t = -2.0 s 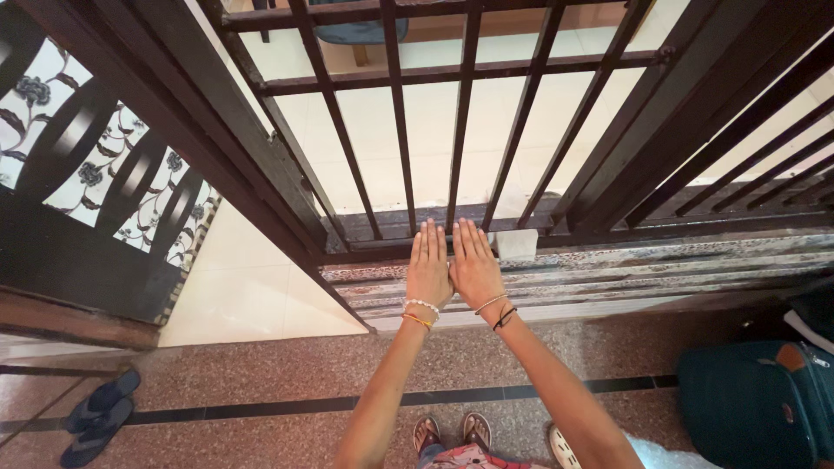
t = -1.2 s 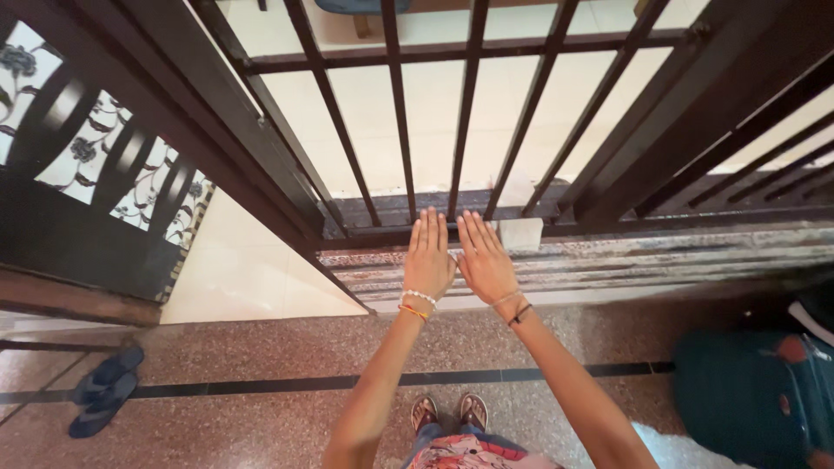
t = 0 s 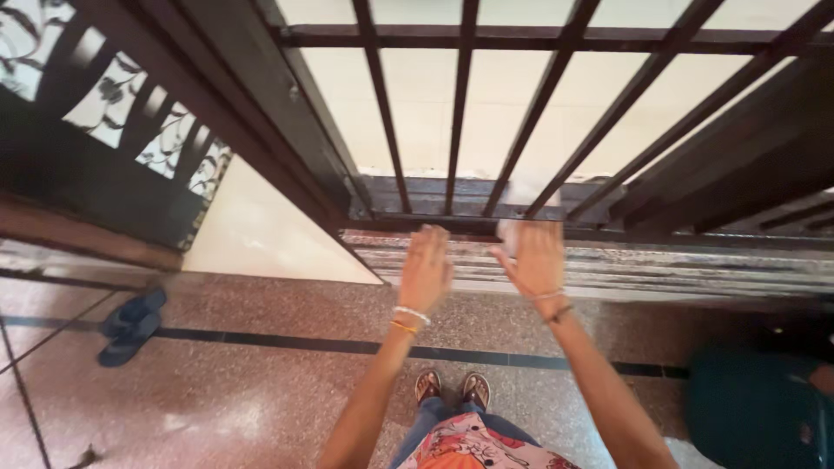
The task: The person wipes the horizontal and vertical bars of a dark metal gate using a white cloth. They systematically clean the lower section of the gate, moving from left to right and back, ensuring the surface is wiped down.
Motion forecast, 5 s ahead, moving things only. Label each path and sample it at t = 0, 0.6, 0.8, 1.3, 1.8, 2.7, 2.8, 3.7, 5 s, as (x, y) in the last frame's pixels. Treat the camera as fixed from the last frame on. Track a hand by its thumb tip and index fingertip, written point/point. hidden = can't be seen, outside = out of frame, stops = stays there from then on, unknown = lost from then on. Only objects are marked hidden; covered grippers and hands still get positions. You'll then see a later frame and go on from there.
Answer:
white cloth: (524, 219) (427, 199) (499, 202) (442, 189) (451, 197) (446, 202) (406, 198) (459, 200) (388, 204)
left hand: (450, 260)/(443, 228) (429, 235)/(409, 218) (435, 247)/(413, 217) (423, 243)/(420, 222) (419, 215)/(410, 197) (398, 210)/(399, 197) (399, 212)/(396, 198) (402, 215)/(404, 205) (404, 221)/(406, 211)
right hand: (491, 250)/(520, 231) (414, 247)/(420, 214) (480, 249)/(496, 229) (420, 231)/(427, 203) (435, 243)/(456, 214) (421, 255)/(446, 198) (391, 262)/(405, 215) (424, 228)/(454, 189) (387, 268)/(392, 228)

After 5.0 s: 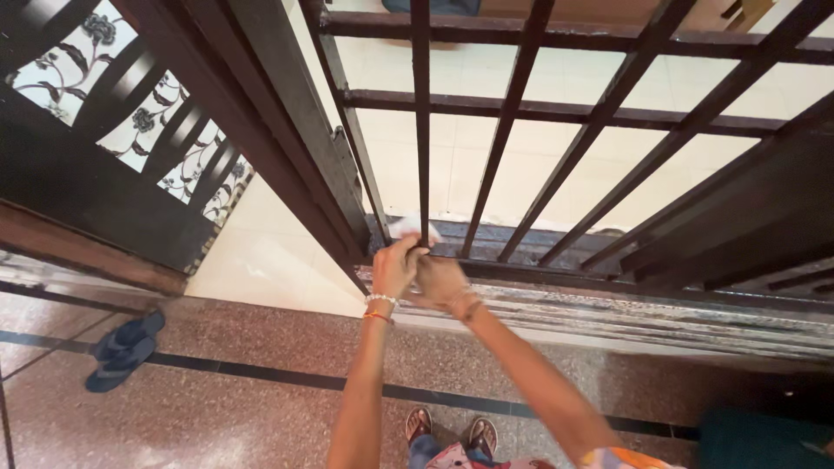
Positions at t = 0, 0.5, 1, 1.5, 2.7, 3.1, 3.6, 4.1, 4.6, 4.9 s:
white cloth: (409, 231) (556, 240) (475, 230) (512, 216) (399, 212) (526, 219) (495, 219) (537, 237) (560, 221) (514, 211)
left hand: (425, 248)/(427, 238) (433, 221)/(442, 236) (431, 223)/(443, 224) (425, 227)/(440, 208) (428, 230)/(443, 222) (428, 229)/(444, 222) (429, 227)/(445, 218) (430, 222)/(447, 214) stops
right hand: (404, 292)/(410, 254) (512, 280)/(545, 237) (459, 281)/(468, 241) (493, 246)/(511, 215) (388, 253)/(395, 225) (504, 235)/(523, 206) (447, 263)/(480, 225) (504, 280)/(524, 246) (537, 226)/(561, 201) (477, 226)/(507, 210)

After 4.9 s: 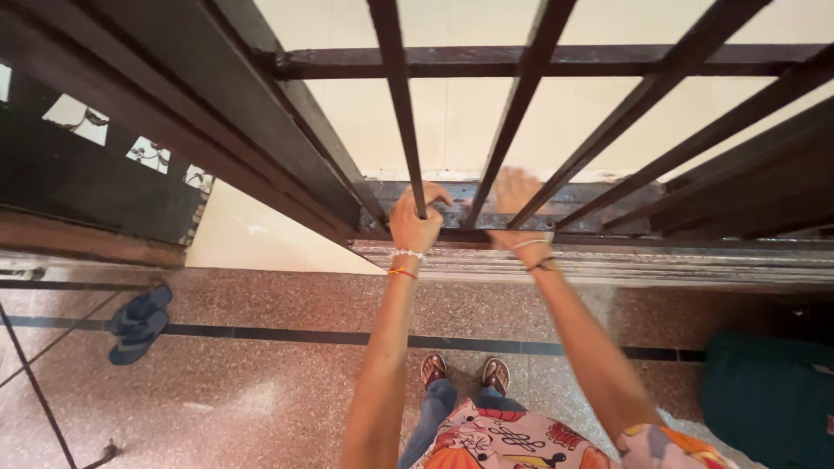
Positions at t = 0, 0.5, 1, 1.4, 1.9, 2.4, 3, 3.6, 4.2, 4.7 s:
white cloth: (513, 185) (497, 189) (533, 182) (393, 200) (386, 193) (547, 195) (447, 236) (582, 187) (385, 190) (574, 201)
left hand: (427, 211)/(445, 201) (423, 212)/(440, 201) (417, 209)/(435, 199) (423, 210)/(438, 205) (424, 210)/(437, 203) (412, 205)/(428, 192) (429, 214)/(443, 202) (412, 204)/(433, 193) (423, 209)/(436, 204) (414, 207)/(432, 197)
right hand: (473, 205)/(506, 184) (471, 222)/(485, 184) (499, 195)/(533, 162) (398, 239)/(399, 219) (396, 231)/(383, 203) (536, 222)/(529, 197) (411, 223)/(409, 210) (565, 203)/(576, 170) (395, 230)/(393, 206) (556, 224)/(562, 191)

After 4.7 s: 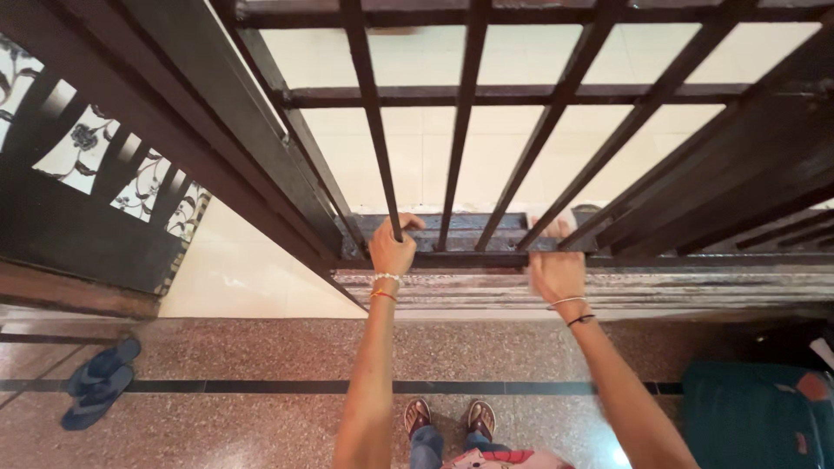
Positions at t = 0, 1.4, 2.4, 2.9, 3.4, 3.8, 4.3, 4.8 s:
white cloth: (547, 228) (462, 224) (432, 225) (421, 219) (549, 219) (419, 252) (532, 226) (406, 241)
right hand: (533, 249)/(536, 219) (452, 243)/(450, 218) (414, 263)/(418, 257) (395, 247)/(391, 219) (528, 238)/(539, 207) (387, 251)/(393, 227) (507, 276)/(521, 235) (389, 282)/(401, 267)

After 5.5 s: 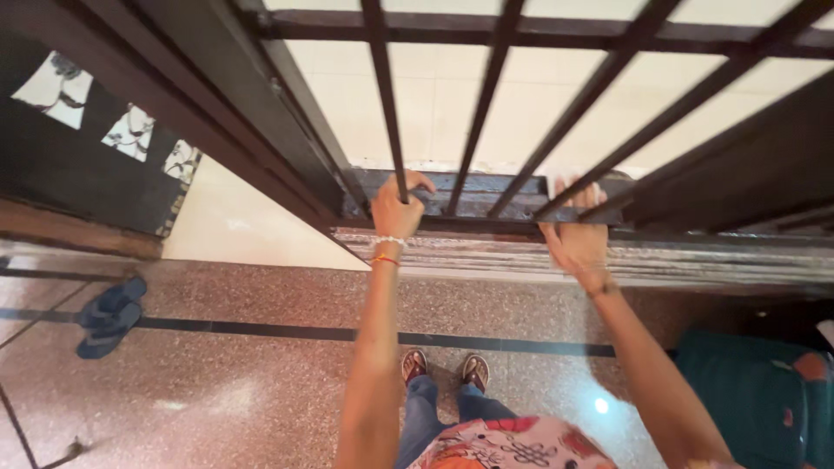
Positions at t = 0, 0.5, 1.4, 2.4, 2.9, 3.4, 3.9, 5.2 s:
white cloth: (568, 191) (497, 184) (501, 197) (523, 224) (426, 215) (543, 210) (415, 199) (505, 195)
left hand: (407, 201)/(429, 188) (409, 199)/(429, 189) (406, 193)/(415, 171) (510, 250)/(510, 220) (414, 263)/(411, 223) (523, 274)/(524, 222) (408, 247)/(400, 212) (496, 259)/(492, 207)
right hand: (538, 219)/(560, 180) (464, 214)/(480, 169) (470, 232)/(497, 189) (506, 277)/(532, 242) (434, 263)/(425, 223) (539, 263)/(540, 224) (426, 255)/(417, 211) (511, 254)/(509, 211)

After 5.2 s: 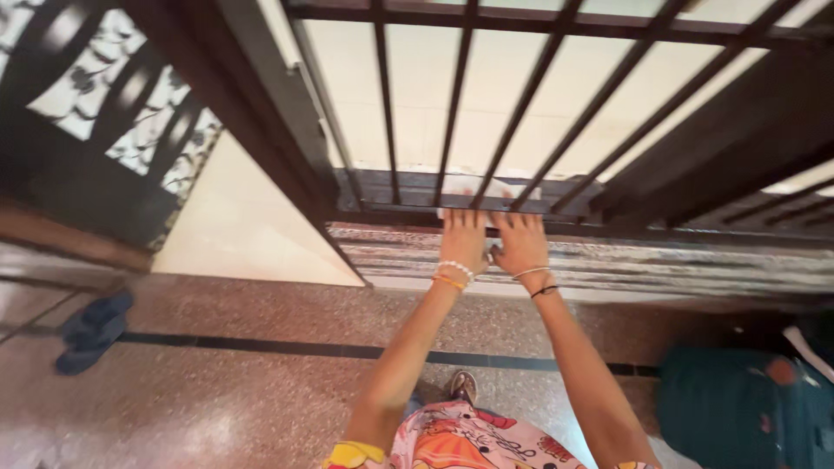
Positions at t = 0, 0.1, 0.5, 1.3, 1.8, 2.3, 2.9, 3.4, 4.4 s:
white cloth: (490, 193) (515, 191) (471, 193) (429, 184) (421, 191) (495, 189) (462, 204) (415, 185) (522, 189)
left hand: (482, 253)/(478, 203) (504, 252)/(503, 200) (465, 248)/(466, 199) (415, 235)/(418, 196) (422, 248)/(416, 199) (481, 238)/(482, 185) (447, 244)/(453, 209) (417, 244)/(406, 190) (511, 212)/(518, 182)
right hand: (496, 248)/(494, 206) (514, 248)/(522, 203) (470, 236)/(476, 195) (441, 232)/(430, 185) (427, 233)/(423, 189) (498, 229)/(493, 186) (471, 256)/(468, 210) (424, 236)/(415, 186) (533, 237)/(533, 195)

